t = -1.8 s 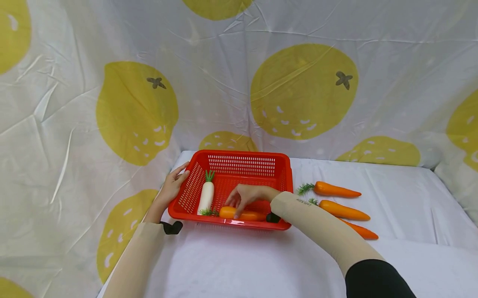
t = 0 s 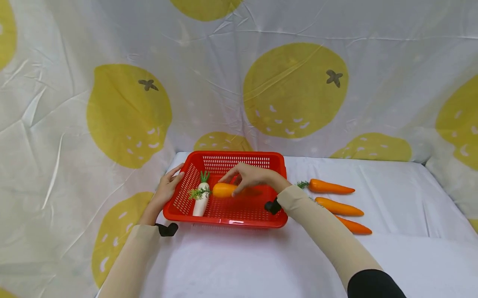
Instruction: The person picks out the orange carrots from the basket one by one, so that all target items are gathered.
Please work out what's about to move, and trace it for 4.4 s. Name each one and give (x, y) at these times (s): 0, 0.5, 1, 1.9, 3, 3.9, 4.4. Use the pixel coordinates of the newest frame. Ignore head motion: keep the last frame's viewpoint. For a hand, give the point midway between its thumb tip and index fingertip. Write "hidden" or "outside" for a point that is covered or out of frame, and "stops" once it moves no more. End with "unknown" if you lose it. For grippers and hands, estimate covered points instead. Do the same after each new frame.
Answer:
orange carrot: (234, 190) (249, 181) (272, 181) (311, 195) (345, 234) (345, 246) (345, 247)
right hand: (221, 191) (236, 181) (259, 181) (300, 193) (332, 232) (334, 244) (336, 246)

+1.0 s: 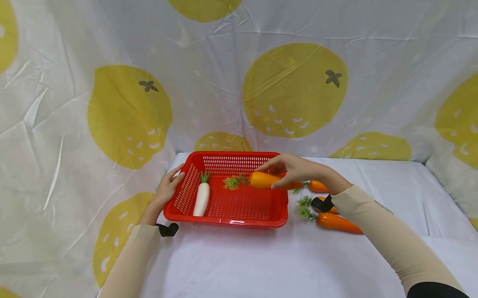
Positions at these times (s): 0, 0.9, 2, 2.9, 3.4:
orange carrot: (271, 181) (310, 194) (345, 233) (345, 246) (344, 246)
right hand: (258, 181) (300, 193) (332, 232) (334, 244) (335, 245)

